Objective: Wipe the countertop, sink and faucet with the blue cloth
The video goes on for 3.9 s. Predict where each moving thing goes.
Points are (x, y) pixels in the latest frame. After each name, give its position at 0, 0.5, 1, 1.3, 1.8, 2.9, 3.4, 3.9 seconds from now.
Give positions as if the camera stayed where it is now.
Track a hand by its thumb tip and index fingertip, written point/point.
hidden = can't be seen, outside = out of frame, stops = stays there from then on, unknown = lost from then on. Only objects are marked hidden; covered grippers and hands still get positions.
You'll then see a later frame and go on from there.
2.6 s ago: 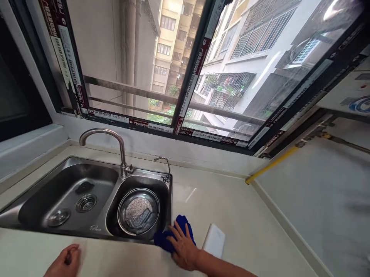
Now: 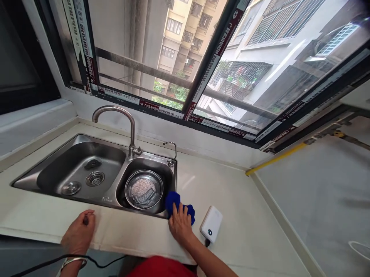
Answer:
blue cloth: (179, 208) (158, 219) (117, 205) (122, 210) (148, 223) (147, 227) (83, 215) outside
left hand: (89, 213)/(91, 213) (89, 217)/(93, 216) (87, 217)/(89, 215) (86, 217)/(88, 215) (85, 220)/(88, 217) unknown
right hand: (172, 217)/(174, 204) (153, 227)/(152, 216) (110, 216)/(114, 211) (122, 220)/(122, 213) (152, 237)/(144, 226) (156, 237)/(143, 234) (76, 237)/(69, 222) outside

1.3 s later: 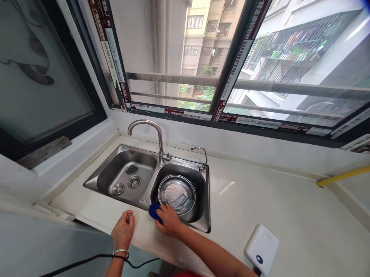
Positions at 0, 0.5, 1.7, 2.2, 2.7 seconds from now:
blue cloth: (157, 212) (181, 230) (181, 233) (127, 213) (79, 197)
right hand: (157, 222)/(157, 215) (187, 244)/(178, 232) (191, 246)/(177, 240) (123, 231)/(118, 218) (73, 209)/(69, 203)

